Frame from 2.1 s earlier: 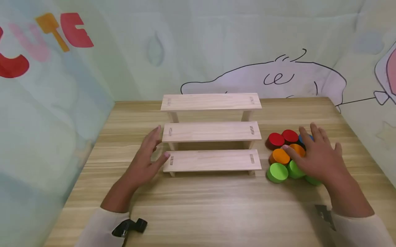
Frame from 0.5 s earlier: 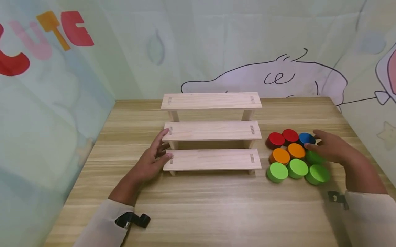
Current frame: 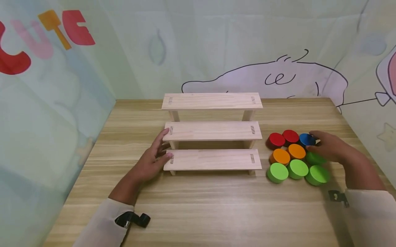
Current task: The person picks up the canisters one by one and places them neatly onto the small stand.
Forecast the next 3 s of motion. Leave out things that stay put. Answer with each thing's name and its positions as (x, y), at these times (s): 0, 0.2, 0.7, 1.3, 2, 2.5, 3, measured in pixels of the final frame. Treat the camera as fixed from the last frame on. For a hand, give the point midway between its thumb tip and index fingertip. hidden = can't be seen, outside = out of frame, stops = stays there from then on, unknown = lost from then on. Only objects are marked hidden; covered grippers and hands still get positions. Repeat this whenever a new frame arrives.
blue round canister: (307, 141) (307, 141) (307, 140) (310, 135) (312, 127) (306, 121) (296, 115)
right hand: (300, 141) (299, 141) (299, 141) (303, 134) (303, 124) (295, 118) (286, 113)

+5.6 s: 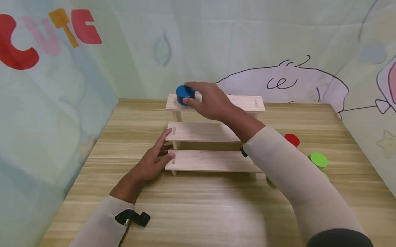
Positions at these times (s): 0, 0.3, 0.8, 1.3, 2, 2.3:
right hand: (177, 93) (175, 95) (175, 95) (176, 95) (205, 97) (225, 103)

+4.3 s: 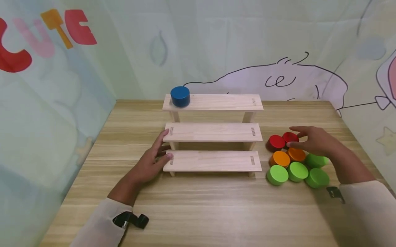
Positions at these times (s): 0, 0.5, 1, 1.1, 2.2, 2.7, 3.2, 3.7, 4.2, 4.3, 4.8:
red round canister: (290, 139) (290, 138) (290, 139) (290, 139) (294, 127) (292, 121) (280, 121) (258, 124) (242, 114) (238, 111) (224, 104)
right hand: (281, 137) (280, 140) (280, 140) (280, 140) (284, 128) (282, 122) (272, 122) (251, 125) (233, 115) (231, 112) (216, 104)

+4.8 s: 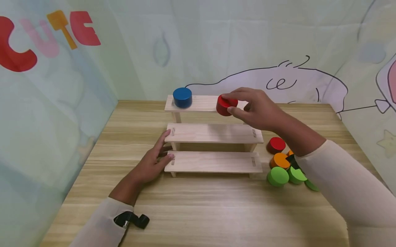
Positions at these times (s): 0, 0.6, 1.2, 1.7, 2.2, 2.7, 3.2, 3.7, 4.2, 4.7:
red round canister: (226, 105) (216, 100) stops
right hand: (218, 105) (207, 100) (206, 99) (205, 99) (206, 97) (215, 96) (229, 94) (247, 94) (262, 96) (266, 117)

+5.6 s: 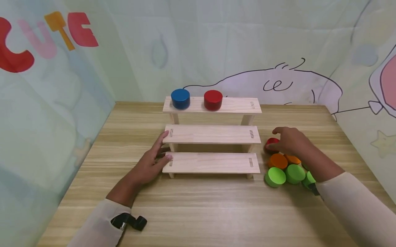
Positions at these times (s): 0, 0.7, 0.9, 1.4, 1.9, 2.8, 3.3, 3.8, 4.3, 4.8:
red round canister: (272, 145) (272, 145) (272, 145) (273, 147) (272, 146) (278, 132) (280, 120) (280, 103) (264, 101) (250, 101)
right hand: (262, 141) (265, 144) (265, 145) (265, 147) (265, 147) (270, 133) (273, 119) (273, 104) (257, 100) (244, 101)

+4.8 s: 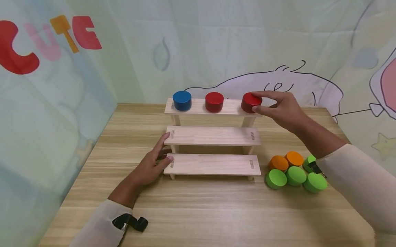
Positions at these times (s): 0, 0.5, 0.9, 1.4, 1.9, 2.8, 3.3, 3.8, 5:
right hand: (245, 102) (240, 103) (240, 103) (241, 101) (248, 99) (279, 116) (299, 133) (315, 141) (310, 156)

